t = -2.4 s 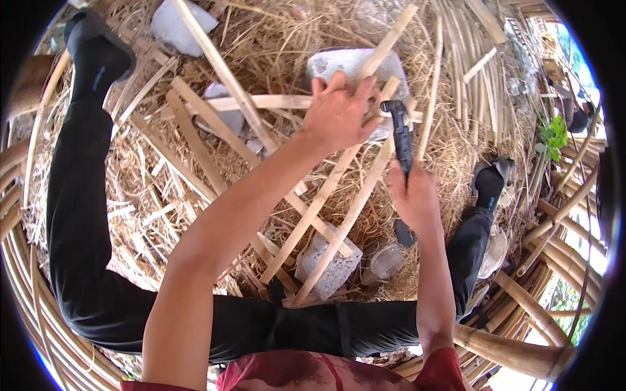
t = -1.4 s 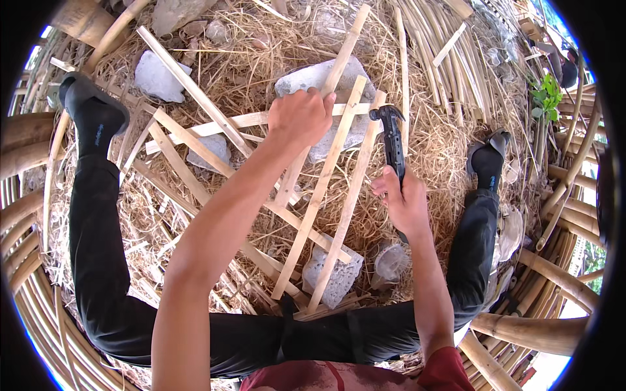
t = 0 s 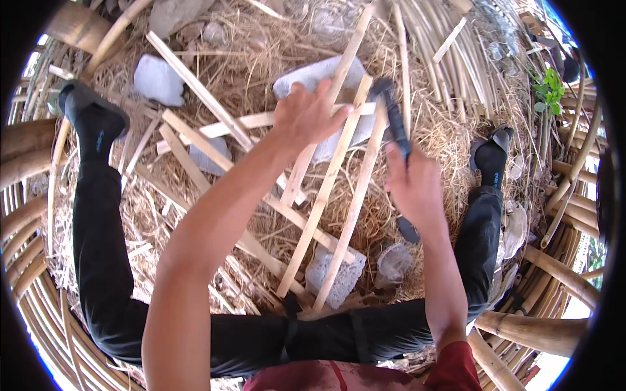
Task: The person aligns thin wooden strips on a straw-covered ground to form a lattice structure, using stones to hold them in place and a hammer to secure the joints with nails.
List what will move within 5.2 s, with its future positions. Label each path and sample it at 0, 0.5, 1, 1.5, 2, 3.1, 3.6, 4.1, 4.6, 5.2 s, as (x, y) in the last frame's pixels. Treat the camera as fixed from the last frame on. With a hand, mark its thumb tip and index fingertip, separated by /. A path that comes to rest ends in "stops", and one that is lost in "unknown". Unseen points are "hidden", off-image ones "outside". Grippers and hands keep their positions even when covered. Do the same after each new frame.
black claw hammer: (396, 125) (393, 134) (429, 112) (379, 135) (407, 128) (393, 122) (423, 187) (409, 175) (369, 140) (369, 146)
left hand: (351, 109)/(321, 85) (351, 109)/(322, 86) (346, 111)/(319, 89) (348, 103)/(326, 86) (350, 104)/(327, 85) (342, 104)/(323, 82) (325, 94)/(306, 84) (306, 106)/(292, 116) (318, 116)/(307, 121) (324, 114)/(315, 120)
right hand: (390, 147)/(397, 161) (384, 150)/(392, 156) (401, 139)/(402, 148) (377, 152)/(386, 159) (394, 147)/(390, 167) (382, 149)/(386, 158) (416, 197)/(412, 208) (402, 195)/(401, 203) (364, 161)/(379, 170) (370, 165)/(381, 169)

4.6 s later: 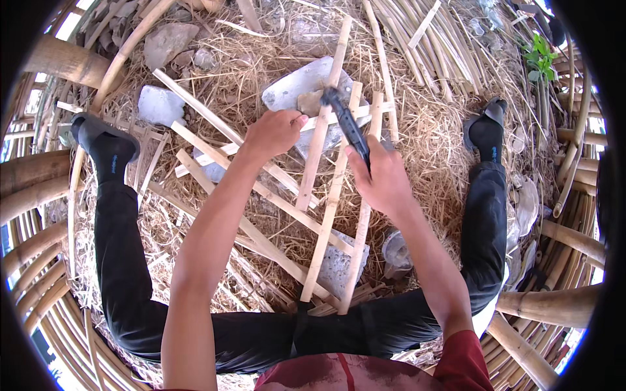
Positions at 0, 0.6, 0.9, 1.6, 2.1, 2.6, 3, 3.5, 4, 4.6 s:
black claw hammer: (352, 132) (355, 139) (348, 135) (408, 127) (386, 173) stops
long bamboo strip: (366, 207) (366, 207) (366, 207) (366, 207) (366, 207) (366, 207) (348, 203) (357, 227) (355, 229) (353, 233)
long bamboo strip: (335, 194) (335, 194) (335, 194) (335, 194) (335, 194) (335, 194) (315, 178) (319, 194) (324, 198) (332, 197)
tan bamboo strip: (248, 228) (248, 228) (248, 228) (248, 228) (248, 228) (248, 228) (248, 228) (251, 243) (248, 247) (250, 249)
left hand: (305, 118)/(298, 125) (311, 115)/(304, 122) (306, 119)/(302, 123) (305, 119)/(300, 127) (292, 111)/(286, 114) (259, 119)/(246, 117) (279, 270)/(278, 269) (286, 288)/(312, 283) (288, 301)/(311, 291) (296, 308)/(316, 296)
right hand: (349, 152)/(366, 159) (358, 155)/(370, 158) (357, 151)/(372, 152) (399, 141)/(403, 152) (394, 182)/(408, 170) (339, 214)/(352, 198) (338, 244)/(347, 234) (340, 279)/(333, 270) (332, 311)/(320, 306) (332, 322)/(326, 307)

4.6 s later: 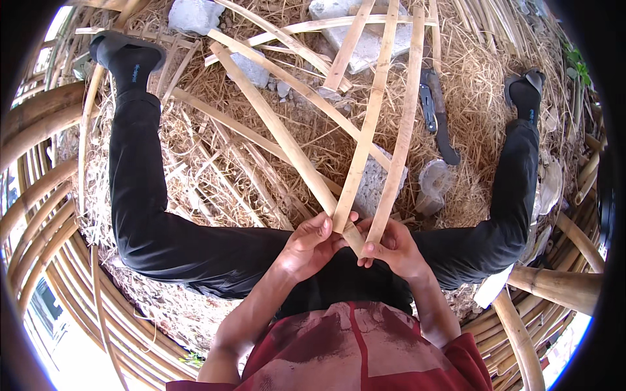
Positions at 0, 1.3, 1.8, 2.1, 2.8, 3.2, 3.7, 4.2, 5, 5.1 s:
long bamboo strip: (406, 132) (392, 130) (394, 126) (393, 126) (394, 123) (395, 120) (397, 113) (391, 112) stops
long bamboo strip: (374, 109) (369, 114) (370, 108) (368, 108) (366, 108) (366, 104) (369, 99) (369, 91) stops
tan bamboo strip: (286, 143) (278, 136) (278, 132) (278, 134) (277, 133) (276, 129) (275, 123) (269, 118) (274, 121) (276, 120)
left hand: (327, 220)/(349, 211) (332, 220)/(344, 207) (330, 220)/(342, 207) (333, 223)/(340, 207) (335, 225)/(331, 211) (333, 223)/(336, 214) (336, 217)/(332, 205) (332, 201)/(321, 189) (342, 210)/(328, 199) (343, 205)/(329, 195)
right hand: (364, 243)/(357, 228) (352, 251)/(350, 243) (350, 247)/(349, 242) (349, 243)/(347, 238) (348, 244)/(346, 238) (348, 242)/(346, 236) (346, 231)/(345, 228) (342, 225)/(344, 221) (452, 57)/(453, 59) (459, 44)/(460, 44)

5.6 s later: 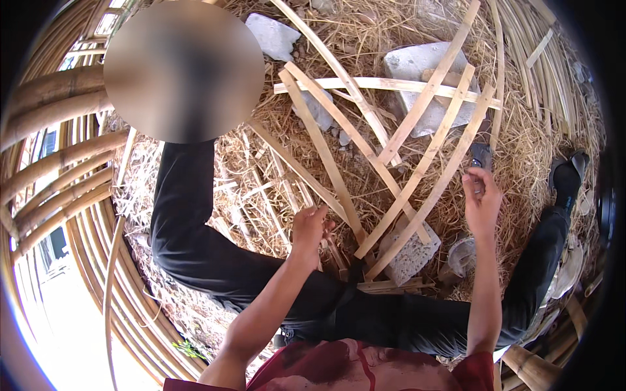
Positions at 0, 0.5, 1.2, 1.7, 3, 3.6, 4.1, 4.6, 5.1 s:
flat bamboo strip: (302, 173) (300, 170) (435, 172) (439, 158) (476, 178) (443, 164) (444, 159) (445, 158) (451, 159)
left hand: (324, 205)/(316, 208) (321, 180)/(308, 186) (417, 186)/(413, 183) (416, 192)/(420, 174) (424, 201)/(416, 167) (393, 243)/(393, 223) (391, 247)/(389, 226) (383, 250)/(386, 230) (421, 198)/(427, 178)
right hand: (468, 177)/(472, 172) (477, 183)/(480, 177) (465, 112)/(465, 109) (461, 103)/(464, 108) (448, 190)/(443, 183) (436, 169)/(455, 150) (430, 174)/(452, 151) (426, 177)/(452, 152) (487, 93)/(492, 81)

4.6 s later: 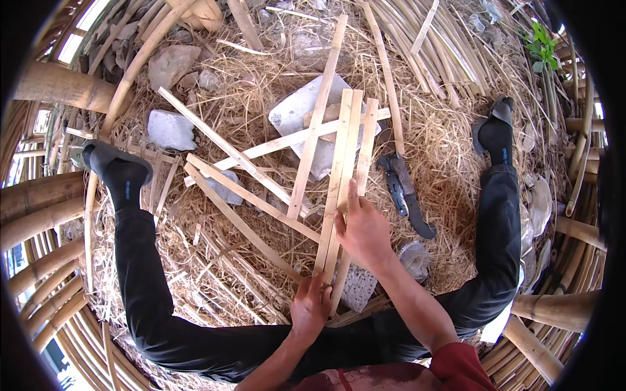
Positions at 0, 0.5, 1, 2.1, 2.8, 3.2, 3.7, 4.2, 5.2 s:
pale bamboo strip: (274, 212) (274, 212) (274, 212) (274, 212) (274, 212) (274, 212) (266, 212) (181, 193) (300, 200)
flat bamboo strip: (344, 194) (347, 194) (343, 195) (344, 200) (355, 192) (419, 162) (412, 138) (412, 138) (337, 191)
left hand: (330, 289)/(323, 273) (340, 236)/(337, 217) (345, 237)/(338, 216) (362, 161)/(360, 144) (281, 244)/(274, 237) (305, 231)/(303, 225) (297, 226)/(299, 226) (223, 229)/(221, 216) (310, 248)/(301, 243)
right hand: (339, 214)/(355, 181) (370, 109)/(372, 94) (353, 97)/(355, 92) (354, 95)/(355, 90) (376, 78)/(374, 74) (505, 65)/(504, 47) (397, 206)/(401, 196) (356, 214)/(362, 212) (331, 229)/(334, 231)

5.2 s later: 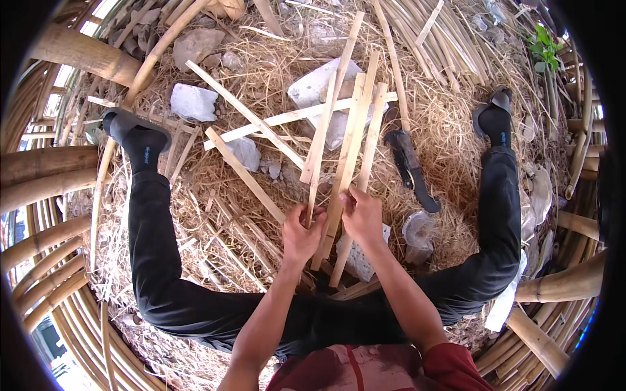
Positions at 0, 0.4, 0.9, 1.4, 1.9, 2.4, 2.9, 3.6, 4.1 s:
pale bamboo strip: (318, 161) (336, 153) (257, 152) (247, 155) (262, 152) (298, 169) (284, 178) (231, 180) (226, 190)
flat bamboo strip: (351, 158) (358, 150) (385, 146) (361, 167) (350, 172) (419, 153) (432, 166) (396, 154) (352, 170)
left hand: (324, 214)/(315, 209) (325, 211)/(318, 208) (268, 201)/(268, 197) (258, 204)/(255, 198) (269, 202)/(262, 197) (313, 205)/(311, 198) (301, 204)/(293, 201) (240, 229)/(226, 219) (328, 264)/(311, 252)
right hand: (345, 195)/(347, 198) (346, 195)/(348, 196) (370, 199)/(368, 198) (352, 213)/(353, 211) (341, 214)/(342, 214) (403, 188)/(401, 184) (425, 183)/(423, 184) (383, 202)/(381, 199) (338, 221)/(339, 226)

